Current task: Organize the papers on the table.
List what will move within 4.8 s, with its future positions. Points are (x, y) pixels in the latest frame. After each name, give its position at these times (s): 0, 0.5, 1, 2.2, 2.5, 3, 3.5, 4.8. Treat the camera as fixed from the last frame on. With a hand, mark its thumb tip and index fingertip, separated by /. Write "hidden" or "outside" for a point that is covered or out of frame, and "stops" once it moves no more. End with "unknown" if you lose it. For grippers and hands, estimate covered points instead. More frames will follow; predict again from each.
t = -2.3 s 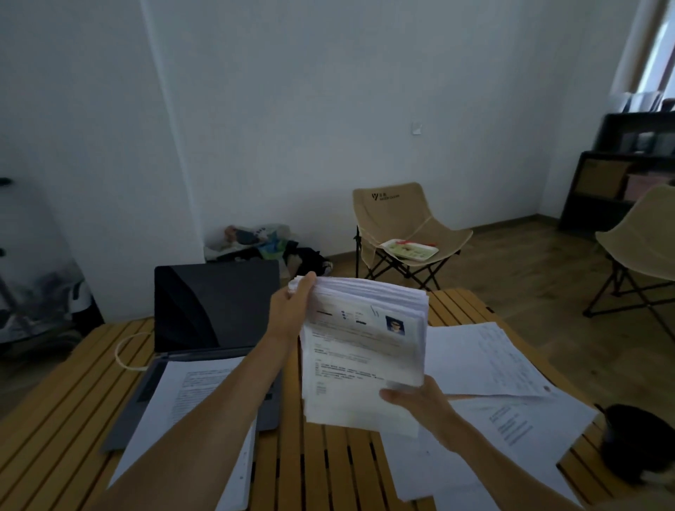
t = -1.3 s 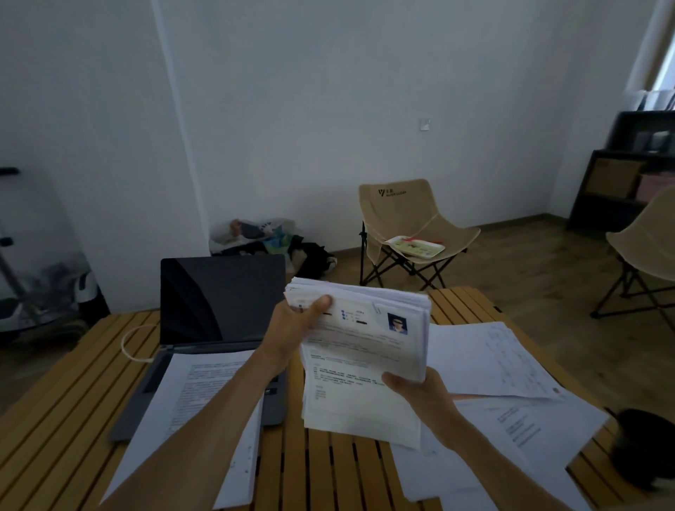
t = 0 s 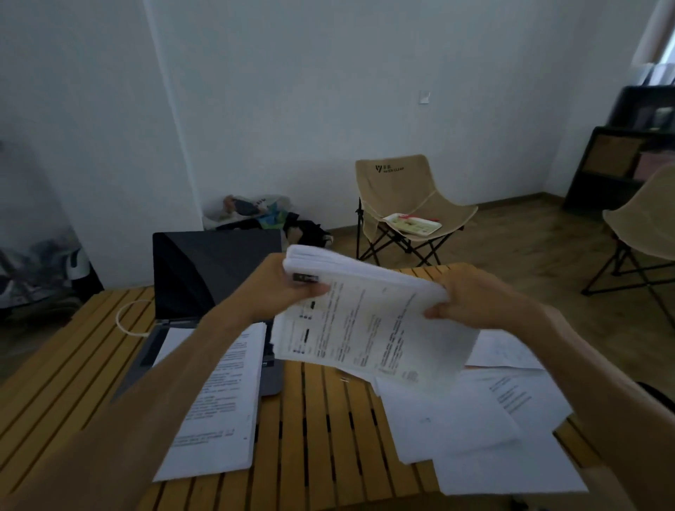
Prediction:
thick stack of resumes with blue ID photo: (371, 321) (363, 352) (359, 356) (352, 354) (338, 318) (242, 370) (190, 394) (198, 388)
resume with blue sidebar: (501, 351) (501, 351) (501, 351) (501, 351) (501, 351) (501, 351) (501, 351) (466, 331)
left hand: (323, 291)/(327, 275) (290, 308)/(300, 317) (282, 290)/(289, 313) (262, 273)/(272, 302) (252, 307)/(255, 309) (165, 325)/(170, 312) (150, 319)/(159, 331) (405, 356)/(403, 328)
right hand: (423, 313)/(430, 303) (413, 384)/(410, 365) (402, 395)/(396, 371) (396, 382)/(394, 375) (381, 358)/(377, 344) (308, 382)/(310, 364) (231, 441)/(235, 417) (467, 380)/(471, 364)

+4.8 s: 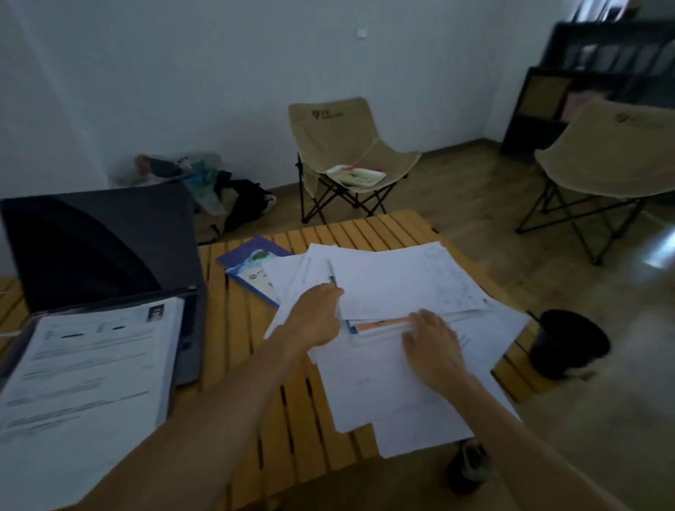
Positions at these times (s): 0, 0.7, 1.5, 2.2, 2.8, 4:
resume with blue sidebar: (406, 281) (318, 334) (268, 359) (278, 367) (239, 442) (239, 442)
printed resume with round photo: hidden (429, 279) (407, 277) (392, 253) (308, 344) (301, 377)
white sheet with faint text sections: hidden hidden hidden hidden (420, 277) (381, 282)
left hand: (342, 316)/(339, 286) (273, 304)/(271, 310) (210, 414)/(186, 387) (281, 341)/(254, 325) (256, 343)/(253, 339) (293, 314)/(284, 285)
right hand: (407, 331)/(412, 315) (437, 320)/(442, 306) (353, 322)/(391, 301) (432, 261)/(426, 254) (355, 299)/(349, 297) (388, 317)/(385, 314)

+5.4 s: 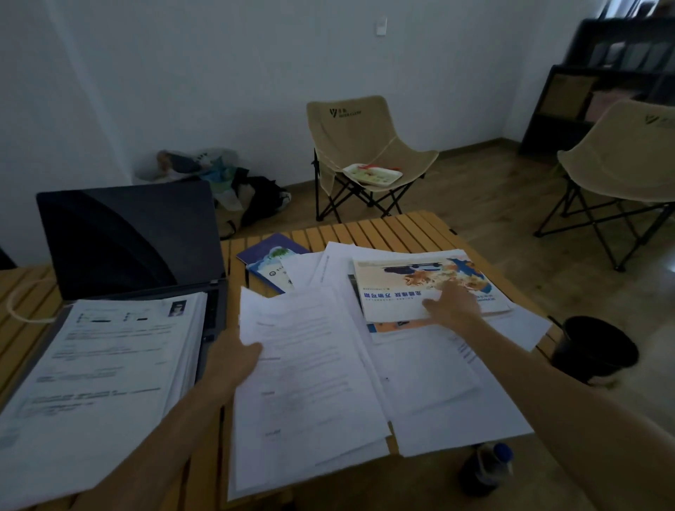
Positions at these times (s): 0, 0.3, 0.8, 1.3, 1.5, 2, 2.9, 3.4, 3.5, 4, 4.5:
resume with blue sidebar: hidden (260, 308) hidden hidden hidden (246, 230) hidden hidden hidden hidden hidden
white sheet with faint text sections: (306, 379) (311, 389) (322, 386) (320, 386) (322, 382) (269, 347) (279, 373) (292, 379) (291, 377) (288, 377) (287, 384)
cream brochure with blue and orange illustration: (422, 287) (417, 288) (429, 283) (433, 285) (433, 249) (406, 320) (409, 305) (411, 304) (411, 304) (393, 301) (379, 287)
orange flyer with black characters: (399, 326) (399, 326) (399, 326) (399, 326) (399, 326) (399, 326) (466, 262) (472, 263) (474, 263) (466, 276) (449, 260)
left hand: (256, 347)/(261, 346) (280, 349)/(248, 328) (295, 347)/(258, 332) (291, 346)/(264, 337) (288, 345)/(254, 337) (251, 294)/(219, 273) (251, 337)/(249, 338) (261, 345)/(259, 348) (261, 345)/(259, 346) (257, 348)/(252, 346) (252, 356)/(250, 344)
right hand: (422, 302)/(437, 296) (440, 300)/(488, 292) (496, 274)/(509, 273) (510, 252)/(501, 266) (516, 217)/(507, 230) (463, 269)/(462, 276) (458, 299)/(486, 303) unknown

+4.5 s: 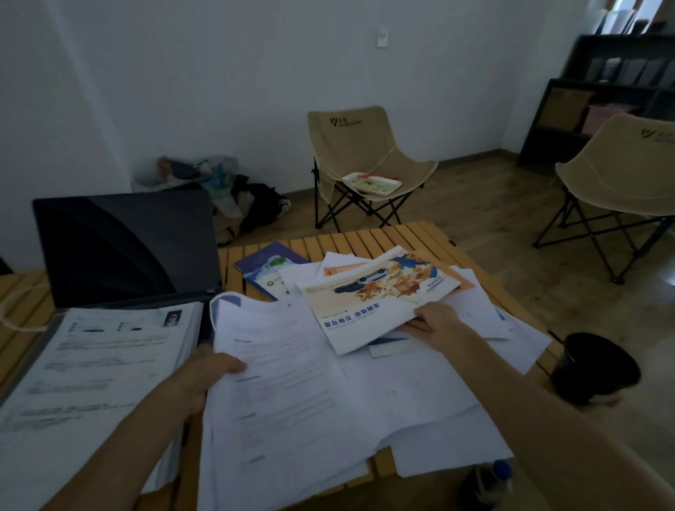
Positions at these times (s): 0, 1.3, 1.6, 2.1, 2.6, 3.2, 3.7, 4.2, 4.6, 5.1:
resume with blue sidebar: hidden (205, 164) (193, 222) hidden hidden hidden hidden hidden hidden hidden
printed resume with round photo: hidden (347, 162) (353, 177) hidden hidden hidden hidden hidden hidden hidden
white sheet with faint text sections: (283, 398) (317, 275) (321, 323) (309, 344) (301, 348) (298, 317) (280, 365) (283, 365) (294, 374) (299, 373)
orange flyer with black characters: (448, 274) (354, 36) hidden (274, 229) hidden hidden hidden hidden hidden hidden
stapled white text document: (477, 306) (477, 306) (477, 306) (477, 306) (477, 306) (477, 306) (428, 298) (416, 295) (416, 325) (399, 307)
left hand: (248, 369)/(245, 356) (250, 243)/(251, 212) (227, 301)/(241, 248) (260, 305)/(254, 270) (273, 360)/(271, 328) (270, 347)/(268, 327) (253, 376)/(244, 366) (256, 374)/(243, 363) (266, 390)/(250, 371) (273, 378)/(236, 350)
right hand: (415, 316)/(412, 304) (384, 261)/(371, 231) (388, 272)/(369, 246) (348, 325)/(345, 303) (338, 385)/(334, 354) (339, 376)/(334, 351) (462, 326)/(501, 322) (489, 303)/(483, 305) (490, 349)/(490, 357) (482, 286)/(477, 289)

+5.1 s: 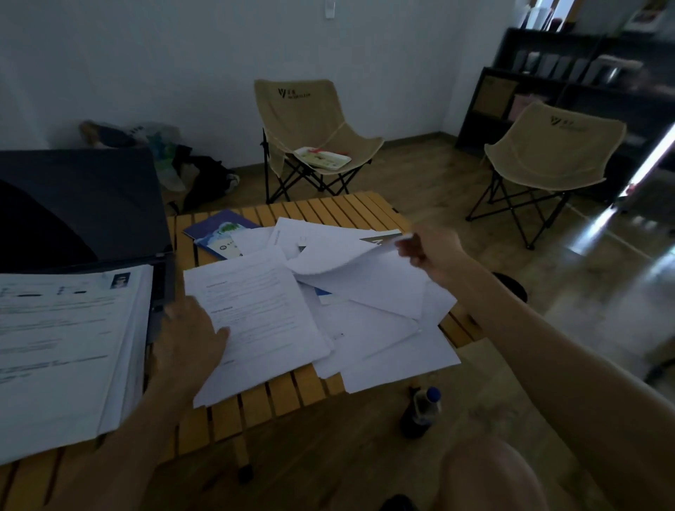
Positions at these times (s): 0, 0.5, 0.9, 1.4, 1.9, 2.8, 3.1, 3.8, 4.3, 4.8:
stapled white text document: (343, 251) (325, 216) (271, 247) (245, 316) (254, 327) (254, 327) (254, 327) hidden hidden hidden
dense resume with small pale photo: (380, 284) (380, 284) (388, 269) (360, 271) (276, 188) (263, 297) (270, 297) (251, 325) (260, 319) (263, 326)
blue and brown 2024 brochure: (359, 239) (359, 239) (359, 239) (359, 239) (359, 239) (359, 239) (359, 239) (354, 256) (361, 250) (356, 224)
left hand: (230, 327)/(191, 304) (275, 260)/(282, 245) (237, 276)/(239, 268) (196, 345)/(174, 332) (222, 270)/(245, 279) (197, 295)/(203, 293) (241, 334)/(246, 330) (228, 319)/(168, 311) (252, 315)/(192, 304) (258, 322)/(202, 313)
right hand: (412, 235)/(409, 237) (374, 161)/(359, 178) (393, 295)/(420, 294) (398, 290)/(426, 284) (352, 250)/(346, 240) (370, 261)/(357, 267) (315, 301)/(310, 296) (379, 271)/(415, 266) (407, 264)/(422, 263) (401, 228)/(399, 228)

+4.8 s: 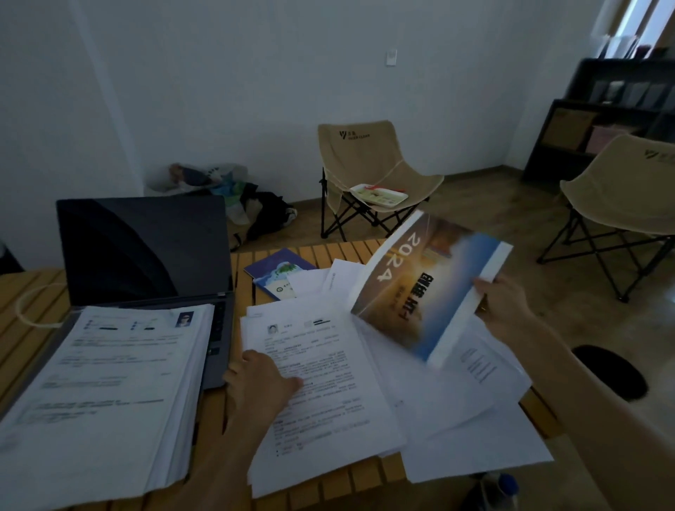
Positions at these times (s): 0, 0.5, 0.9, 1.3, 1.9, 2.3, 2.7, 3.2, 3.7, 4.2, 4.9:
dense resume with small pale photo: (316, 388) (319, 388) (331, 379) (387, 289) (419, 336) (322, 352) (291, 355) (279, 386) (274, 412) outside outside
blue and brown 2024 brochure: (427, 287) (430, 359) (434, 359) (452, 381) (540, 443) hidden hidden hidden hidden hidden hidden
white form with printed table: (427, 390) (427, 390) (427, 390) (427, 390) (427, 390) (427, 390) (427, 390) (427, 390) (399, 348) (396, 329) (304, 354)
left hand: (310, 377)/(255, 360) (315, 374)/(252, 360) (301, 361)/(301, 340) (339, 293)/(339, 283) (353, 294)/(357, 293) (278, 291)/(269, 264) (260, 296)/(257, 274) (230, 355)/(244, 338) (227, 389)/(232, 384) (281, 347)/(275, 340) (247, 313)/(254, 294)
right hand: (471, 282)/(469, 281) (461, 333)/(470, 326) (464, 336)/(472, 318) (463, 334)/(466, 321) (450, 319)/(437, 292) (366, 332)/(364, 310) (339, 355)/(337, 334) (362, 383)/(353, 387) (422, 364)/(449, 349) (417, 329)/(407, 327) (349, 366)/(342, 349)

